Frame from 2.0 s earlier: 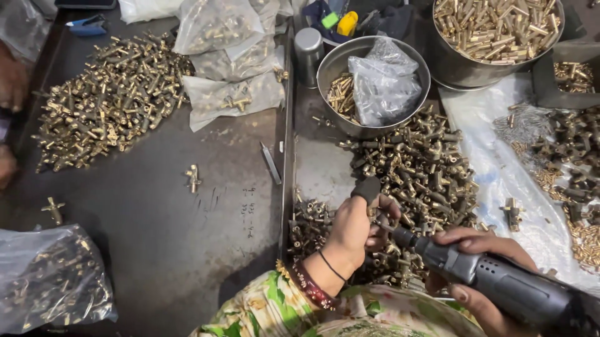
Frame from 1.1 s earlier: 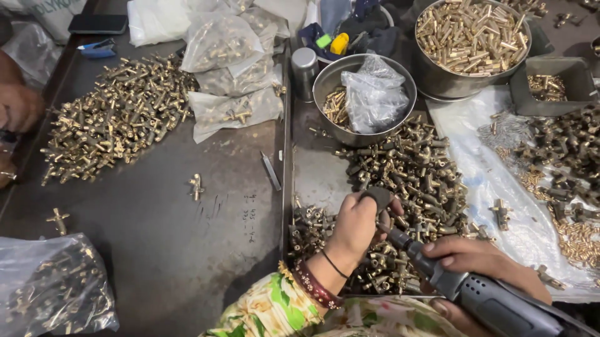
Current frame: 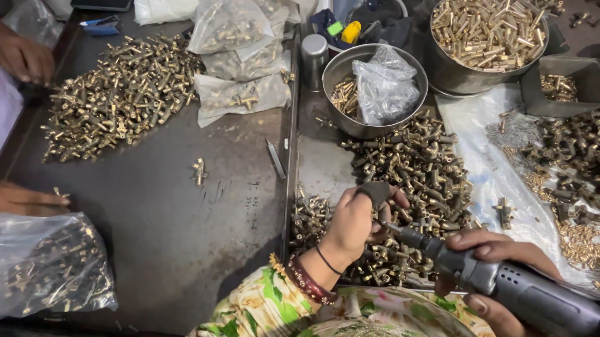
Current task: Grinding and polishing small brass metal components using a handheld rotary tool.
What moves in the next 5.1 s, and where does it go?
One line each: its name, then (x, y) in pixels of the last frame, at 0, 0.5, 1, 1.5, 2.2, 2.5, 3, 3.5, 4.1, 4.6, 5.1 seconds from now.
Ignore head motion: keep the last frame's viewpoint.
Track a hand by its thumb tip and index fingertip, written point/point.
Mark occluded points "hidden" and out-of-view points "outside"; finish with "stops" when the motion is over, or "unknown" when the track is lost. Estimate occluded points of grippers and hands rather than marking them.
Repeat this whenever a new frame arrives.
grey handheld rotary tool: (502, 279) (478, 305) (490, 286) (459, 288) (483, 264) (496, 279) (501, 289) (509, 279) (532, 304) (531, 318) (505, 334)
brass cross fitting: (377, 216) (378, 224) (268, 188) (182, 161) (182, 161) (182, 161) hidden hidden hidden hidden hidden
brass cross fitting: hidden hidden hidden hidden hidden hidden hidden (367, 212) (485, 319) (501, 334) (454, 317)
left hand: (379, 186)/(402, 202) (388, 196)/(403, 210) (295, 187)/(296, 194) (335, 147)/(327, 126) (333, 213)/(332, 188) (333, 204)/(331, 193) (337, 204)/(332, 193) (329, 192)/(334, 178) (395, 207)/(409, 229) (398, 205)/(418, 234) (393, 211)/(413, 231)
right hand: (467, 292)/(481, 253) (446, 306)/(459, 279) (456, 294)/(465, 261) (428, 282)/(435, 260) (442, 265)/(447, 241) (452, 277)/(455, 250) (462, 288)/(470, 262) (473, 281)/(479, 257) (489, 315)/(505, 276) (492, 325)/(502, 285) outside/(489, 312)

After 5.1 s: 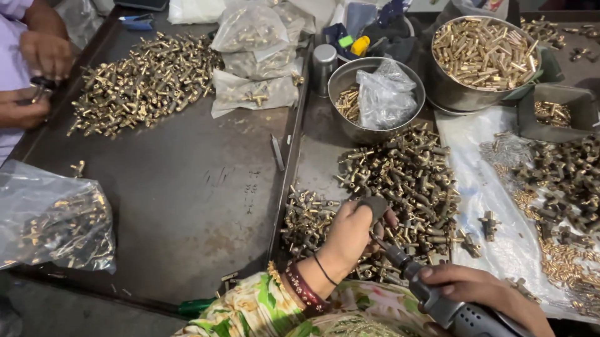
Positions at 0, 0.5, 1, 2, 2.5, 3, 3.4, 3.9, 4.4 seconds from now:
grey handheld rotary tool: (459, 315) (450, 303) (433, 292) (435, 308) (434, 302) (441, 286) (444, 287) (451, 289) (423, 316)
brass cross fitting: (374, 232) (347, 210) (318, 189) (136, 148) (136, 148) (136, 148) (136, 148) (136, 148) hidden
brass cross fitting: hidden hidden hidden hidden (331, 173) (352, 232) (351, 230) (349, 233) (350, 239)
left hand: (374, 204)/(390, 223) (376, 203)/(389, 219) (362, 202)/(375, 216) (340, 198)/(341, 184) (330, 170)/(335, 163) (357, 210)/(362, 227) (352, 201)/(364, 223) (348, 197)/(364, 224) (360, 216)/(370, 238)
right hand: (445, 323)/(446, 294) (429, 313)/(437, 282) (425, 300)/(421, 274) (408, 311)/(421, 281) (409, 306)/(421, 275) (412, 291)/(429, 255) (417, 297)/(431, 258) (424, 300)/(437, 261) (434, 318)/(414, 298)

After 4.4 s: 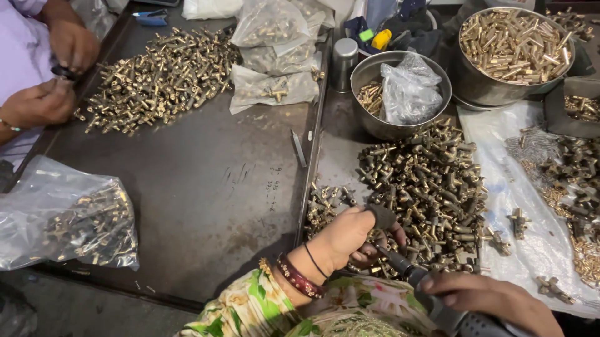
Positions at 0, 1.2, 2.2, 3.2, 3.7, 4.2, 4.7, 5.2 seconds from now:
grey handheld rotary tool: (461, 321) (463, 328) (477, 312) (492, 282) (491, 285) (490, 281) (484, 291) (470, 285)
brass cross fitting: (374, 240) (185, 166) (185, 166) hidden hidden hidden hidden hidden
brass cross fitting: hidden hidden (432, 282) (403, 274) (415, 275) (249, 194) (59, 87) (59, 87)
brass cross fitting: hidden hidden hidden hidden hidden hidden (362, 192) (337, 197)
left hand: (387, 216)/(398, 239) (354, 202)/(344, 201) (382, 213)/(393, 231) (368, 202)/(390, 218) (364, 227)/(388, 218) (324, 197)/(325, 187) (356, 200)/(358, 190) (317, 191)/(340, 197)
right hand: (473, 323)/(451, 301) outside/(458, 310) (447, 315)/(461, 281) (486, 292)/(481, 252) (477, 299)/(476, 257) (466, 289)/(481, 255) (451, 297)/(463, 264) (439, 292)/(451, 260)

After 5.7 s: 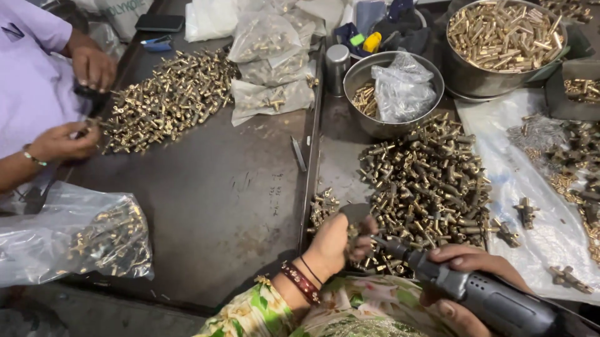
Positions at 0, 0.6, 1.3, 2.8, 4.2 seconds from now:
grey handheld rotary tool: (472, 290) (463, 299) (473, 286) (459, 303) (470, 294)
brass cross fitting: (353, 234) (366, 234) (368, 234) (365, 236) (190, 156)
left hand: (358, 209)/(369, 229) (363, 205)/(381, 225) (359, 214)/(375, 217) (359, 205)/(378, 219) (344, 213)/(333, 197)
right hand: (440, 296)/(453, 265) (431, 306)/(444, 272) (441, 297)/(459, 259) (427, 309)/(437, 273) (440, 298)/(454, 268)

